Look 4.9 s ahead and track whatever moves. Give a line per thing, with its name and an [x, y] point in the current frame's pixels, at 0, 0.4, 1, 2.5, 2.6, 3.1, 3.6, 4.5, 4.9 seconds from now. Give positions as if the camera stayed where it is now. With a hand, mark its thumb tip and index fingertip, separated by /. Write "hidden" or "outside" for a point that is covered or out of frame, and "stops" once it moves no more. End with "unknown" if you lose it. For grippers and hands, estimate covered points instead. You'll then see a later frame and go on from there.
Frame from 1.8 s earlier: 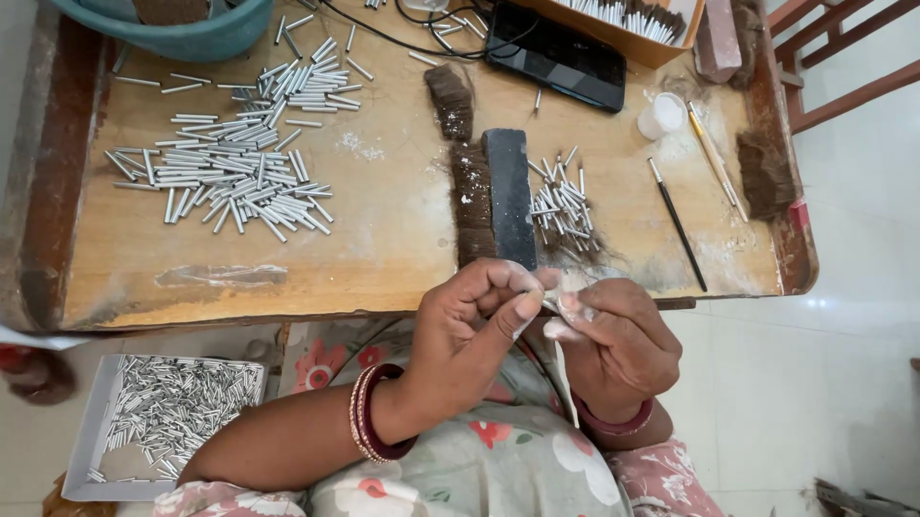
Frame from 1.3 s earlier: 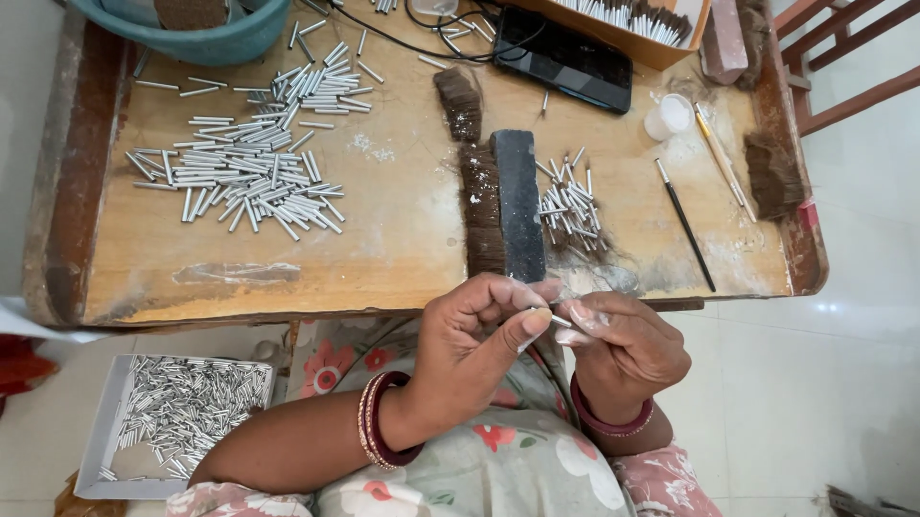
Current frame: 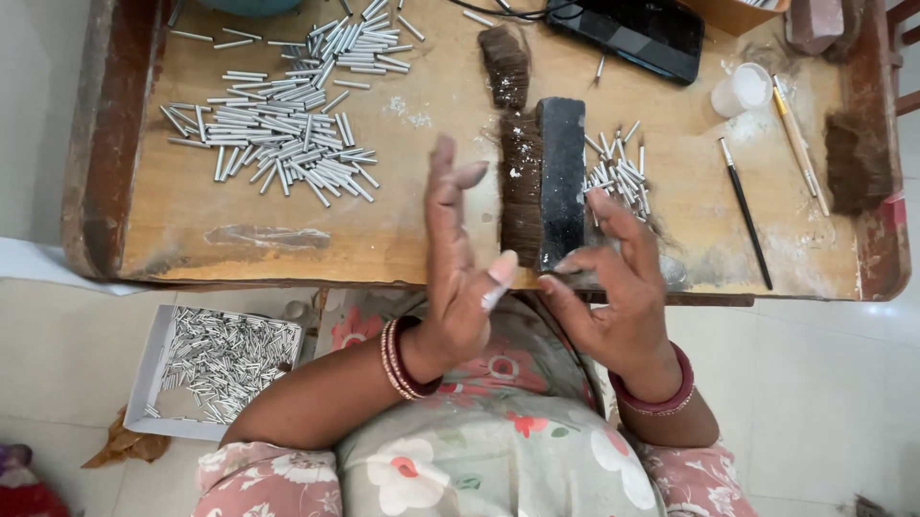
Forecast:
small silver metal tube: hidden hidden hidden hidden hidden hidden [606, 292] [604, 321] [599, 322]
small tuft of brown bristles: hidden hidden [580, 260] [607, 287] [607, 282] [606, 292] [618, 303] hidden hidden
left hand: [516, 260]/[478, 168] [497, 260]/[498, 205] [513, 271]/[506, 245] [351, 124]/[348, 103] [349, 123]/[344, 94] [575, 257]/[581, 243] [580, 284]/[588, 276] [579, 314]/[582, 305] [576, 320]/[591, 314]
right hand: [548, 273]/[570, 258] [525, 252]/[537, 258] [589, 261]/[600, 250] [631, 299]/[643, 283] [629, 288]/[638, 278] [623, 293]/[620, 282] [636, 314]/[633, 298] [598, 323]/[630, 308] [599, 313]/[618, 313]

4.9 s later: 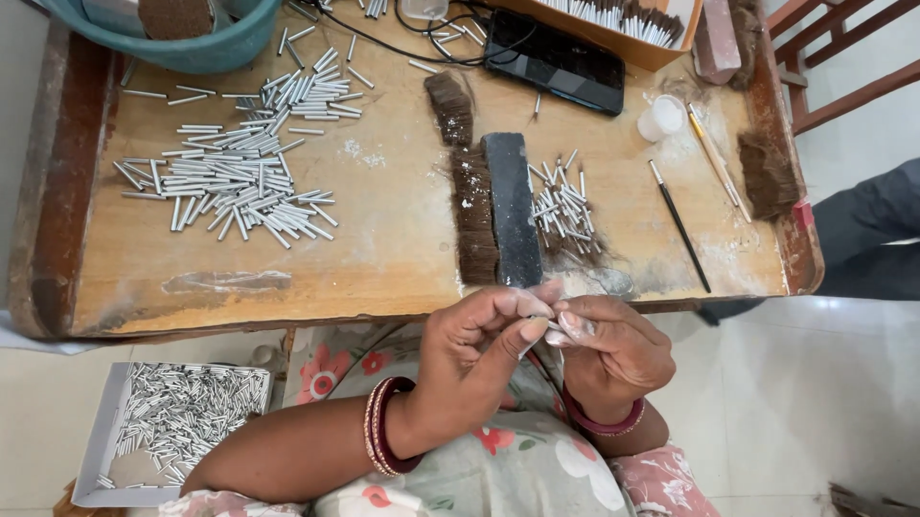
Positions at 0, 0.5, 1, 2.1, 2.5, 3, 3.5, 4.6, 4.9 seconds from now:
small silver metal tube: [553, 326] [541, 295] hidden hidden hidden hidden hidden hidden hidden
small tuft of brown bristles: hidden hidden hidden [519, 275] [534, 294] [535, 303] [574, 303] hidden hidden
left hand: [531, 326]/[545, 319] [521, 310]/[522, 289] [526, 301]/[485, 206] [467, 288]/[467, 264] [529, 300]/[515, 306] [521, 302]/[508, 308] [306, 115]/[310, 102] [540, 309]/[547, 297] [535, 309]/[540, 306]
right hand: [554, 318]/[571, 316] [553, 286]/[566, 288] [522, 294]/[533, 270] [524, 279]/[535, 270] [539, 300]/[554, 291] [534, 296]/[550, 298] [602, 309]/[606, 294] [561, 308]/[585, 309] [571, 310]/[589, 316]

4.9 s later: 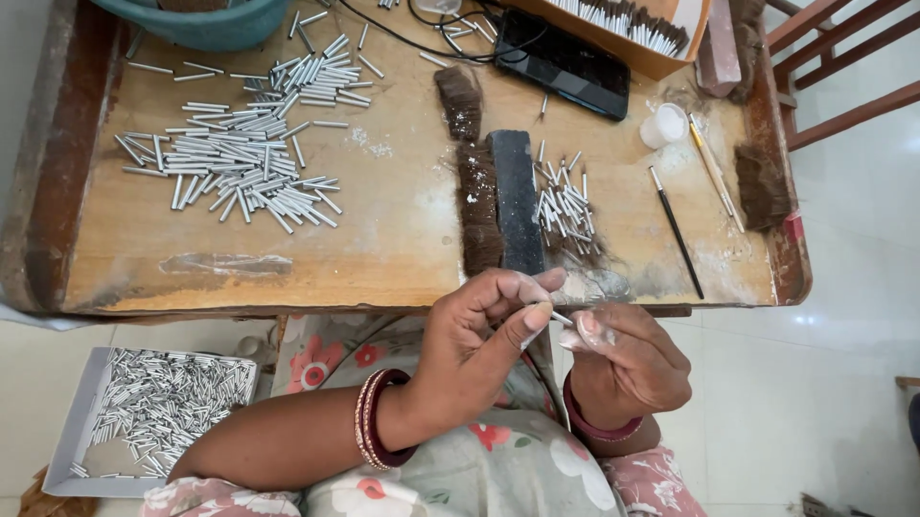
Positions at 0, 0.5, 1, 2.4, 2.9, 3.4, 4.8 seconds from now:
small tuft of brown bristles: hidden hidden hidden hidden [486, 276] [541, 303] [564, 302]
left hand: [538, 314]/[543, 311] [536, 323]/[547, 313] [489, 282]/[486, 194] [468, 284]/[462, 225] [483, 289]/[475, 274] [535, 309]/[522, 313] [548, 290]/[546, 276]
right hand: [573, 316]/[590, 323] [558, 318]/[573, 319] [552, 265]/[572, 235] [489, 271]/[494, 273] [501, 276]/[506, 273] [546, 315]/[559, 302] [586, 310]/[577, 298]

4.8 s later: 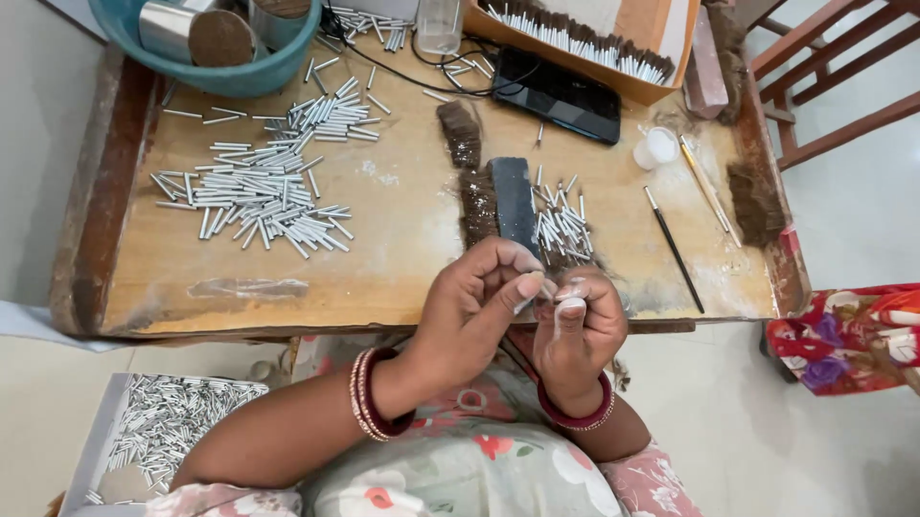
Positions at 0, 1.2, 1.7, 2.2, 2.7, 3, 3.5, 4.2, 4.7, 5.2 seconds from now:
small silver metal tube: [546, 293] [546, 325] [546, 334] [546, 338] hidden hidden hidden hidden hidden hidden
small tuft of brown bristles: hidden hidden hidden hidden hidden hidden [475, 288] [541, 312] [526, 321] [558, 317]
left hand: [537, 290]/[535, 276] [520, 321]/[527, 311] [523, 333]/[528, 328] [521, 337]/[518, 333] [485, 303]/[466, 201] [489, 300]/[451, 221] [472, 303]/[470, 275] [528, 321]/[517, 322] [522, 320]/[510, 329] [316, 134]/[322, 132]
right hand: [575, 307]/[567, 297] [558, 326]/[578, 324] [540, 332]/[559, 321] [533, 333]/[554, 336] [521, 296]/[535, 265] [505, 303]/[522, 289] [486, 285]/[493, 280] [538, 332]/[553, 317] [525, 311]/[540, 315] [581, 321]/[585, 308]

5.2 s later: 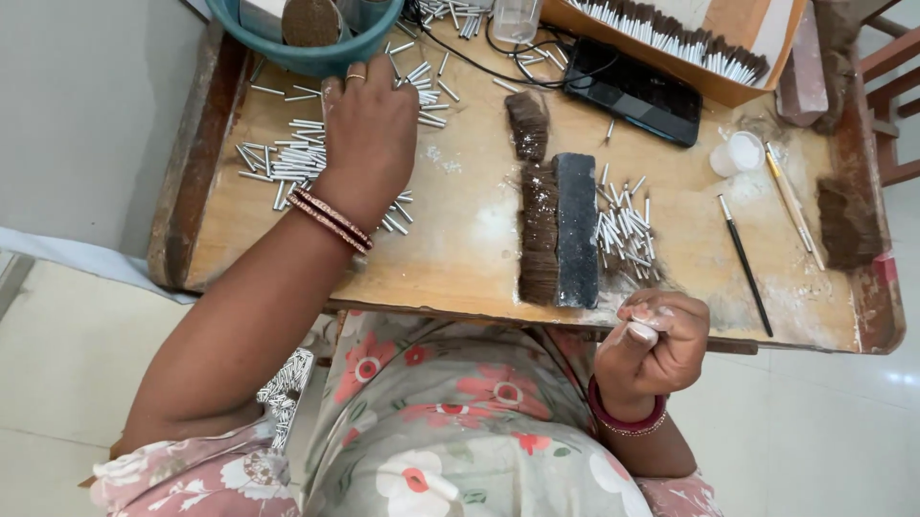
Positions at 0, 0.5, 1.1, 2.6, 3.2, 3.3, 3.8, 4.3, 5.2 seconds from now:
small silver metal tube: hidden [620, 302] [618, 324] [611, 340] [622, 254] hidden hidden hidden hidden
small tuft of brown bristles: [620, 319] [632, 315] [632, 334] hidden hidden hidden hidden hidden hidden
small tuft of brown bristles: hidden hidden hidden hidden hidden hidden hidden [542, 295] [587, 312]
left hand: [396, 116]/[401, 115] [607, 297]/[609, 292] [594, 312]/[601, 311] [587, 337]/[586, 328] [572, 306]/[562, 235] [557, 311]/[561, 213] [518, 293]/[484, 215] [536, 309]/[533, 285] [588, 324]/[578, 323]
right hand: [645, 326]/[650, 313] [647, 327]/[644, 316] [634, 346]/[659, 338] [600, 333]/[625, 338] [632, 271]/[647, 262] [612, 280]/[637, 253] [555, 305]/[569, 293] [555, 295]/[561, 292] [580, 335]/[593, 308]

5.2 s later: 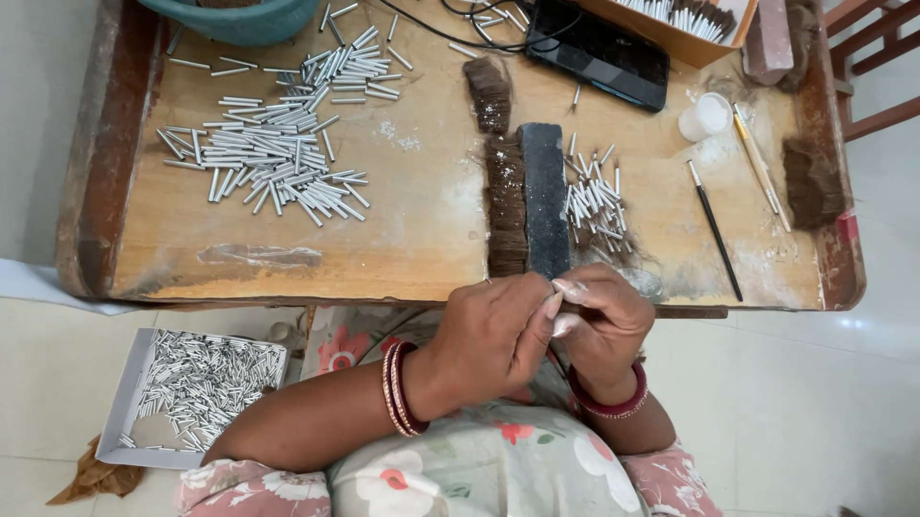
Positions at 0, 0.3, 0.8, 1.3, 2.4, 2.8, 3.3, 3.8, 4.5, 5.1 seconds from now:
small silver metal tube: hidden hidden hidden [581, 285] [584, 315] [582, 322] [580, 329] hidden hidden hidden
small tuft of brown bristles: [555, 292] [553, 306] [591, 301] [590, 295] hidden hidden hidden hidden hidden hidden
small tuft of brown bristles: hidden hidden hidden hidden hidden hidden hidden hidden [502, 266] [567, 293]
left hand: [555, 305]/[546, 305] [548, 307]/[534, 315] [319, 114]/[315, 97] [566, 276]/[568, 274] [561, 311]/[562, 305] [562, 317]/[568, 311] [555, 325]/[553, 318] [514, 283]/[519, 188] [496, 283]/[493, 237] [520, 298]/[510, 241]
right hand: [549, 316]/[562, 286] [556, 299]/[568, 302] [614, 304]/[618, 291] [611, 309]/[607, 291] [588, 322]/[617, 314] [579, 316]/[600, 315] [573, 319]/[592, 324] [547, 291]/[560, 265] [515, 266]/[525, 270] [578, 300]/[590, 286]

